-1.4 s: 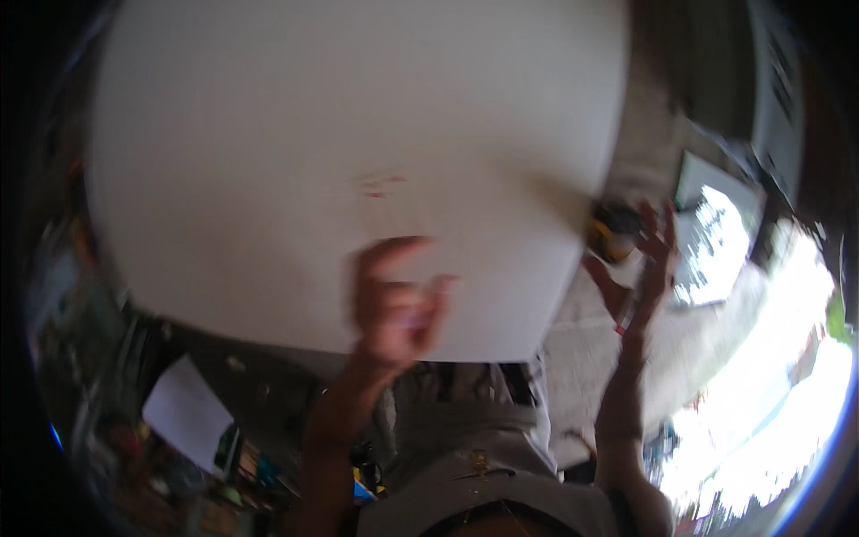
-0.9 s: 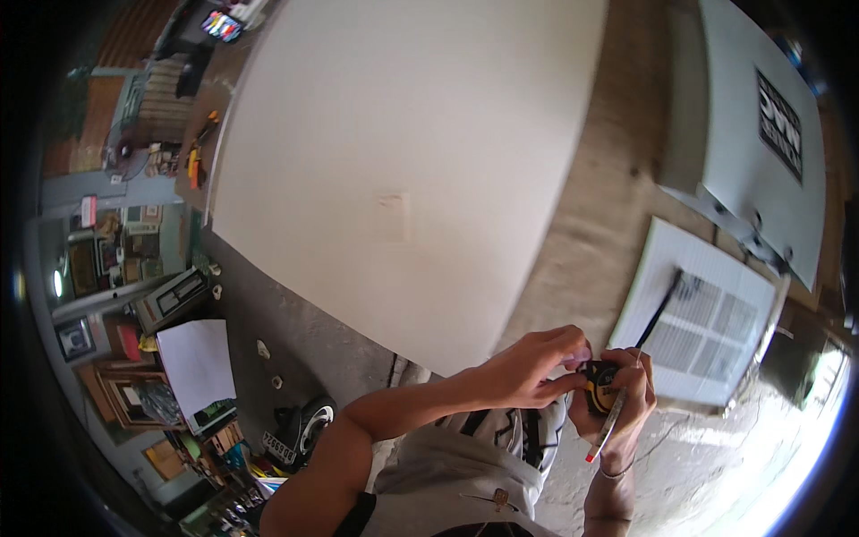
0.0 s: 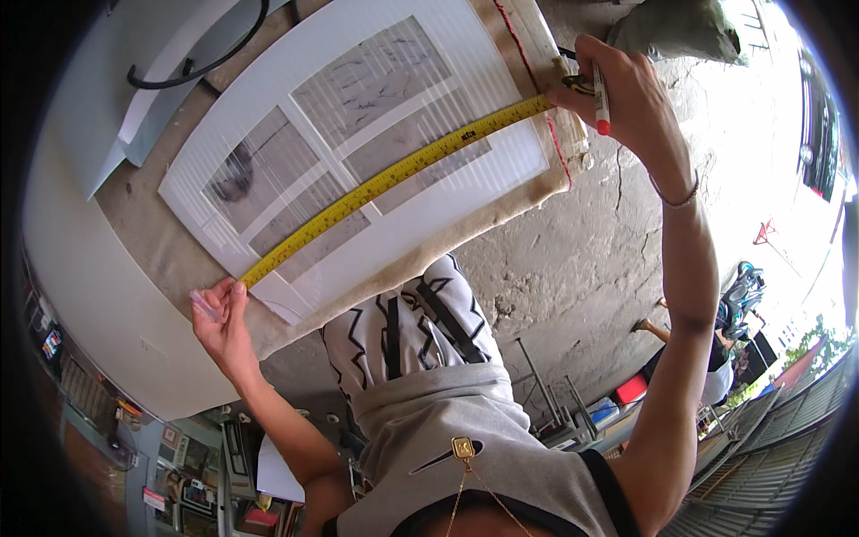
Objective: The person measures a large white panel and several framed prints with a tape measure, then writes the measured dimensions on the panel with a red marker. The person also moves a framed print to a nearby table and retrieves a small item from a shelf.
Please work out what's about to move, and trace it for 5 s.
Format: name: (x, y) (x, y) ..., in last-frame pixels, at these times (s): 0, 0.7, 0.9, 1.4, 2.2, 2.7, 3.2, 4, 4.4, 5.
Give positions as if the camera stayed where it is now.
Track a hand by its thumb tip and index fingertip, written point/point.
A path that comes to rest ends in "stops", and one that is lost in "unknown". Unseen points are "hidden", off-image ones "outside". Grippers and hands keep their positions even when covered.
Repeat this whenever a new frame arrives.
yellow and black tape measure: (574, 86) (565, 84) (562, 84) (565, 87) (608, 251) (556, 285) (554, 287) (259, 297) (137, 307) (129, 307)
red marker: (600, 97) (584, 97) (582, 99) (585, 102) (610, 296) (557, 320) (560, 316) (277, 372) (154, 378) (138, 334)
translucent pink marker cap: (205, 305) (202, 320) (202, 322) (205, 325) (233, 65) outside outside (179, 380) (181, 361) (181, 362)
left hand: (235, 285)/(221, 302) (230, 295)/(212, 316) (230, 297)/(214, 319) (232, 301)/(216, 325) (266, 59)/(263, 52) outside outside (180, 351)/(182, 371) (176, 343)/(175, 365) (179, 338)/(175, 363)
right hand: (553, 93)/(590, 78) (567, 81)/(594, 70) (572, 82)/(592, 72) (566, 79)/(591, 77) (586, 258)/(607, 270) (528, 288)/(546, 303) (530, 286)/(547, 302) (234, 320)/(241, 316) (132, 359)/(142, 304) (146, 321)/(144, 325)

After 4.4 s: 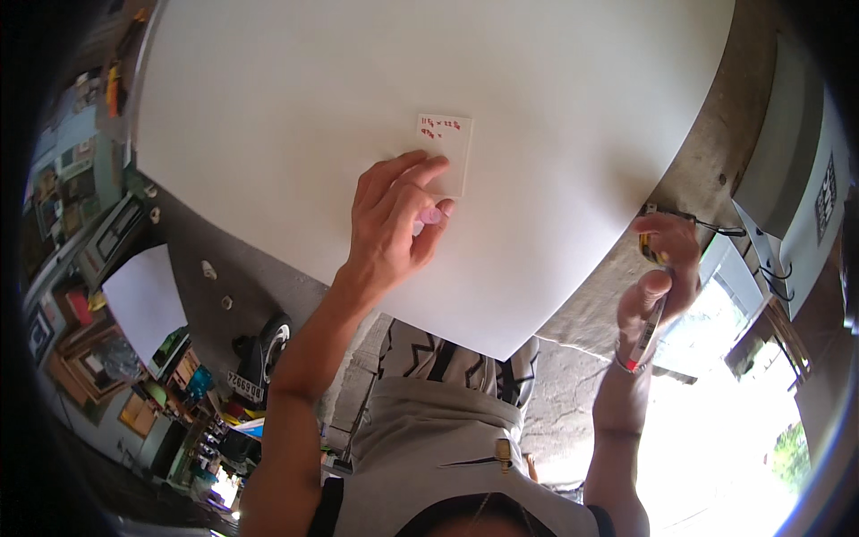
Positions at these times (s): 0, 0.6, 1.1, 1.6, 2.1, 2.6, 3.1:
yellow and black tape measure: (655, 239) (621, 191) (621, 191) hidden hidden hidden hidden
red marker: (647, 329) (551, 183) (540, 178) stops
translucent pink marker cap: (427, 217) (448, 230) (458, 245) (456, 247) stops
left hand: (445, 195)/(420, 211) (457, 197)/(429, 214) (464, 208)/(440, 214) (462, 210)/(438, 215) stops
right hand: (645, 275)/(643, 232) (487, 141)/(518, 160) (495, 148)/(512, 154) (496, 145)/(515, 155) (495, 143)/(500, 153) (500, 145)/(512, 157) (498, 145)/(504, 152)

